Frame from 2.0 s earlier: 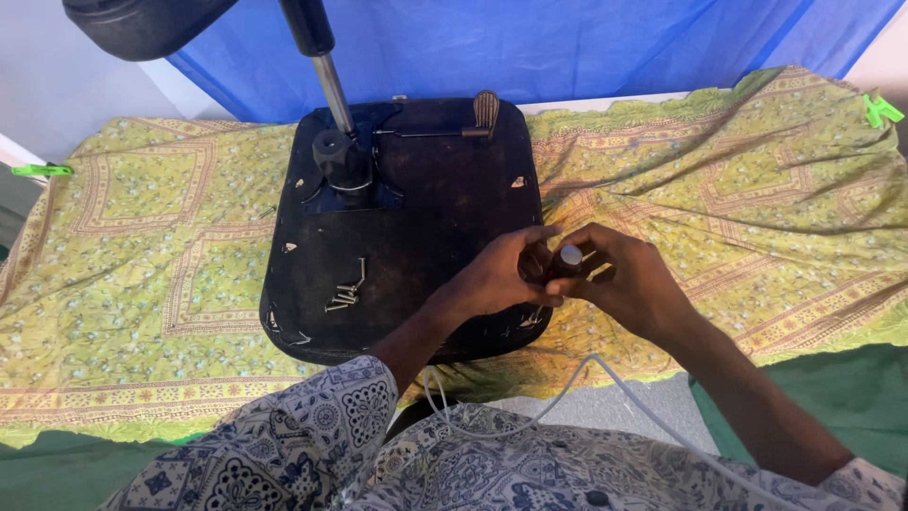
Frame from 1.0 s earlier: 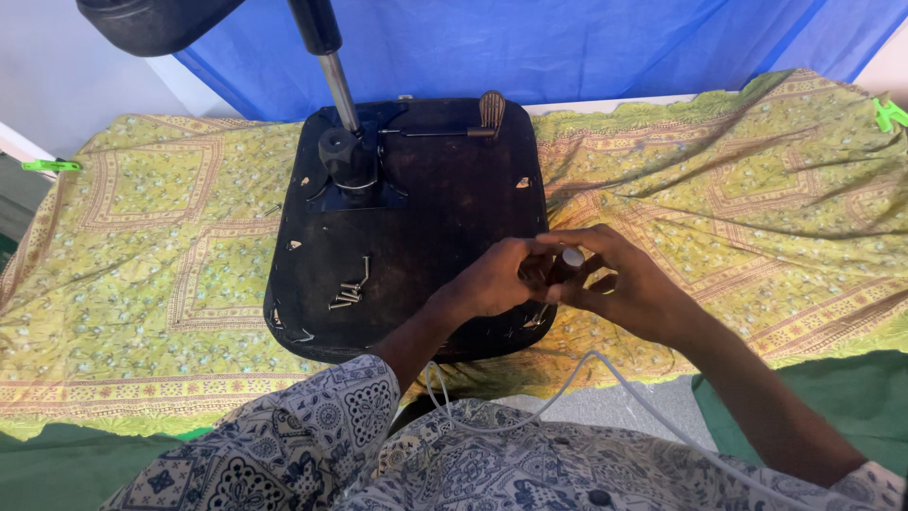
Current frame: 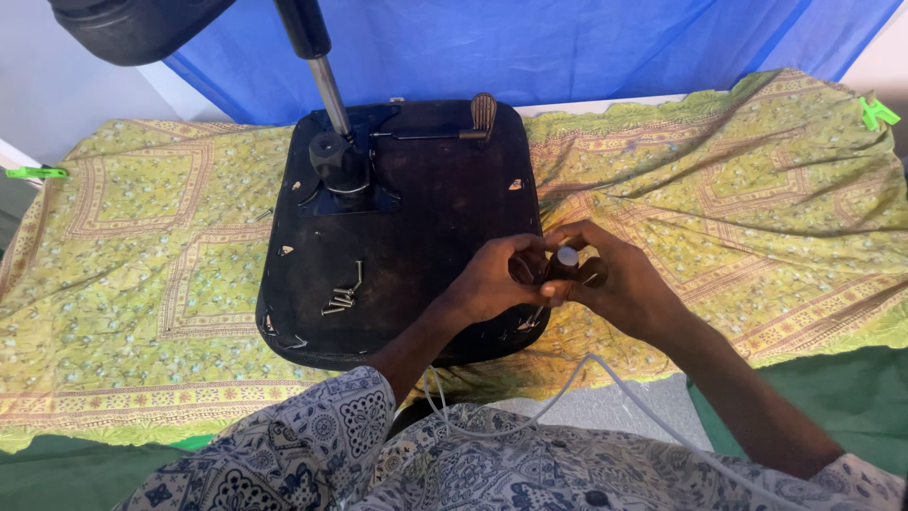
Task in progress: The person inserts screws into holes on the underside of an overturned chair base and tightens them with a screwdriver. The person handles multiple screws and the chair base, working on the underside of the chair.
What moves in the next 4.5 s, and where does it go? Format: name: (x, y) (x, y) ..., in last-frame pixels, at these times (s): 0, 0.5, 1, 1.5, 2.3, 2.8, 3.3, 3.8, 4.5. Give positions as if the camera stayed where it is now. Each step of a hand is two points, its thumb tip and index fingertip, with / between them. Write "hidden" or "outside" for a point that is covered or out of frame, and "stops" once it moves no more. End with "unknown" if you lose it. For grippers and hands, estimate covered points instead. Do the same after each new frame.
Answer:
left hand: (558, 300)/(556, 256) (563, 303)/(566, 248) (552, 293)/(562, 246) (559, 303)/(563, 257) (552, 304)/(554, 265) (549, 307)/(558, 270) (558, 305)/(554, 276) (555, 296)/(565, 277) (559, 304)/(564, 272)
right hand: (548, 292)/(553, 247) (551, 281)/(560, 253) (555, 281)/(547, 239) (542, 289)/(562, 250) (536, 294)/(552, 245) (552, 295)/(570, 263) (539, 284)/(571, 261) (545, 292)/(571, 263) (555, 283)/(547, 251)

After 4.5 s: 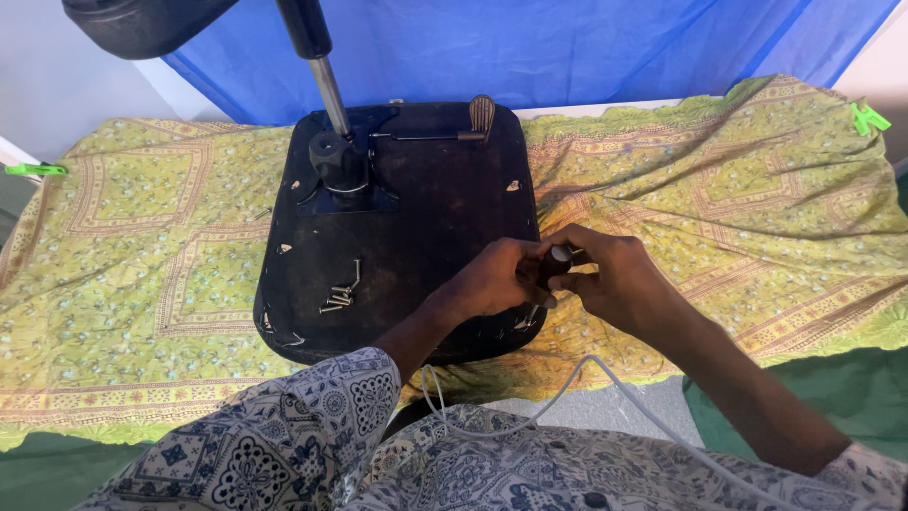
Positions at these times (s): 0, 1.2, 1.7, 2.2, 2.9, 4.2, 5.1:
dark-handled screwdriver with silver cap: (552, 270) (505, 234) (498, 313) (486, 318) (481, 312) (486, 307) (217, 259)
silver screw: (357, 270) (357, 270) (357, 270) (379, 273) (351, 269) stops
left hand: (556, 303)/(561, 272) (351, 297)/(332, 273) (364, 284)/(344, 280) (399, 275)/(393, 274) (267, 284)/(275, 273) (251, 330)/(247, 318) (238, 344)/(241, 334)
right hand: (552, 282)/(544, 250) (493, 251)/(503, 223) (466, 320)/(472, 286) (458, 324)/(464, 287) (453, 322)/(459, 287) (465, 318)/(470, 285) (215, 271)/(216, 241)

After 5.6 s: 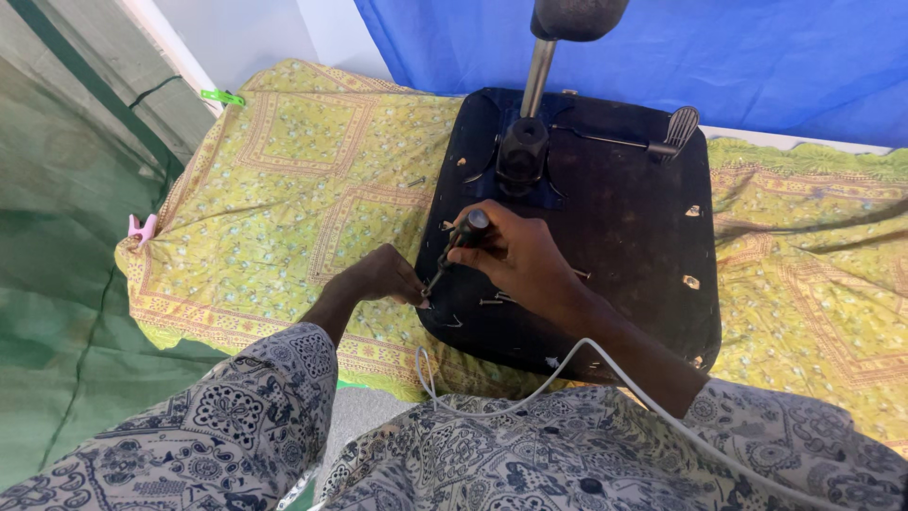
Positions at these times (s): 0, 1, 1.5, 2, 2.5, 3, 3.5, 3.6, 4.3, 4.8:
dark-handled screwdriver with silver cap: (460, 244) (432, 235) (427, 240) (426, 234) (426, 237) (430, 238) (422, 234) (423, 234) (412, 237) (418, 231)
left hand: (419, 303)/(418, 293) (427, 281)/(426, 264) (424, 278)/(430, 268) (435, 269)/(434, 241) (430, 263)/(444, 247) (434, 271)/(440, 249) (430, 266)/(426, 243) (429, 269)/(424, 246) (418, 274)/(426, 242) (430, 269)/(432, 227)
right hand: (456, 257)/(461, 228) (415, 261)/(435, 221) (426, 257)/(411, 231) (413, 255)/(424, 213) (430, 243)/(414, 213) (424, 251)/(413, 206) (424, 237)/(412, 197) (425, 242)/(408, 198) (412, 253)/(402, 212) (413, 246)/(405, 203)

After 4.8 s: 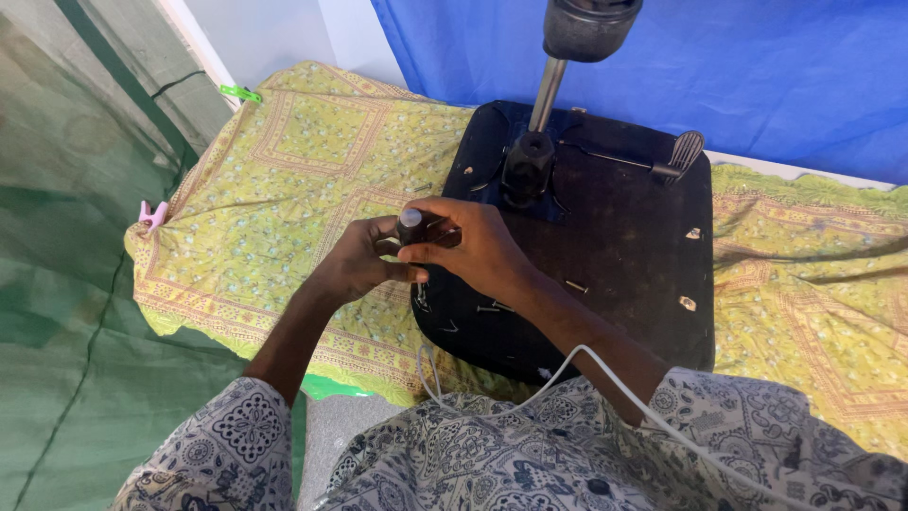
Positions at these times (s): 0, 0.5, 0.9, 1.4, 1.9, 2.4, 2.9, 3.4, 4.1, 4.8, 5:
left hand: (422, 279)/(427, 238) (423, 281)/(430, 238) (422, 281)/(433, 251) (427, 279)/(430, 257) (422, 283)/(431, 249) stops
right hand: (406, 254)/(402, 212) (411, 257)/(405, 218) (419, 249)/(404, 213) (423, 253)/(401, 212) (417, 260)/(412, 220) (411, 263)/(418, 224) (410, 257)/(417, 217) (421, 251)/(411, 213) (415, 263)/(419, 219) (424, 249)/(412, 208) (423, 244)/(410, 215)

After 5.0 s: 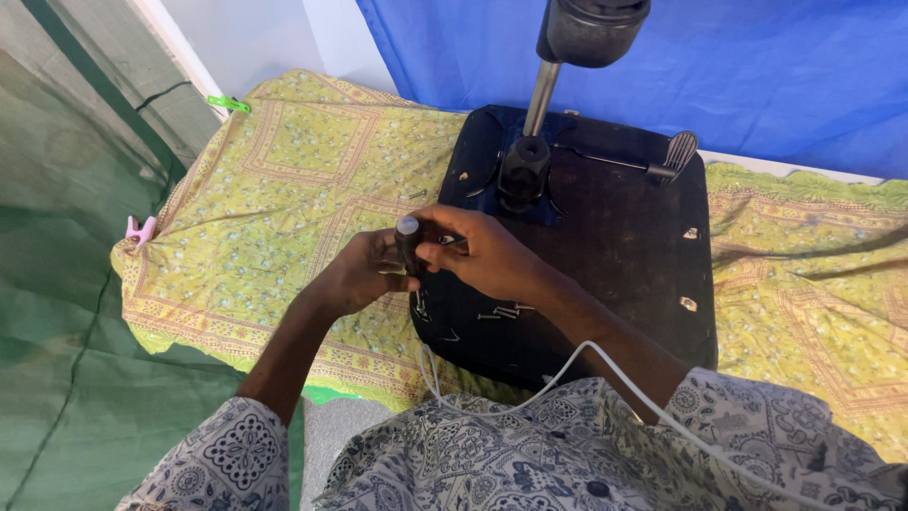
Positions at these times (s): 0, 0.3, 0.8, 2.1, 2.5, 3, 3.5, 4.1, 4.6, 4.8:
right hand: (419, 252)/(406, 222) (414, 259)/(410, 233) (407, 267)/(413, 229) (419, 259)/(403, 226) (413, 264)/(417, 223) (416, 265)/(414, 226) (409, 264)/(414, 226) (420, 258)/(409, 227) (425, 258)/(416, 226) (416, 251)/(401, 222)

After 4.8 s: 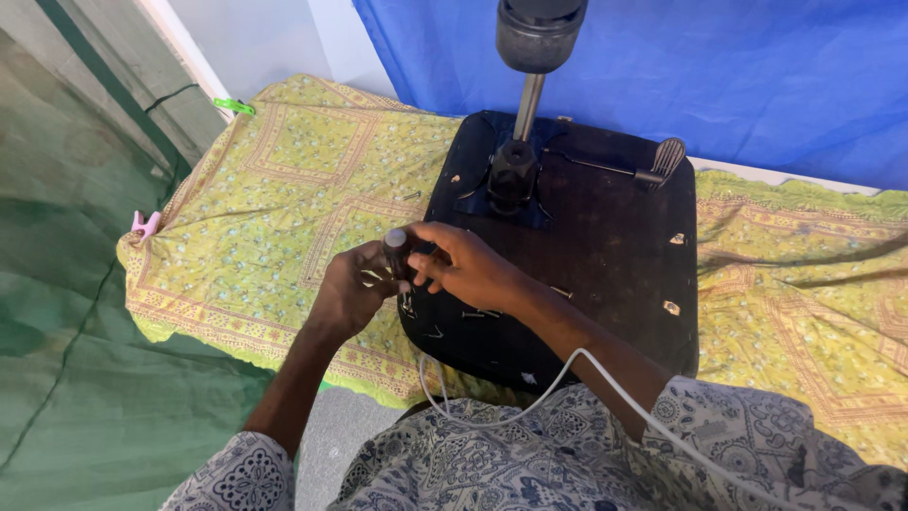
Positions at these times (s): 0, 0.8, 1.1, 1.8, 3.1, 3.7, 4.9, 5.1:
right hand: (405, 259)/(390, 231) (396, 277)/(398, 239) (394, 272)/(393, 234) (396, 273)/(401, 236) (399, 269)/(397, 235) (392, 280)/(380, 239) (393, 278)/(397, 230) (390, 286)/(380, 249)

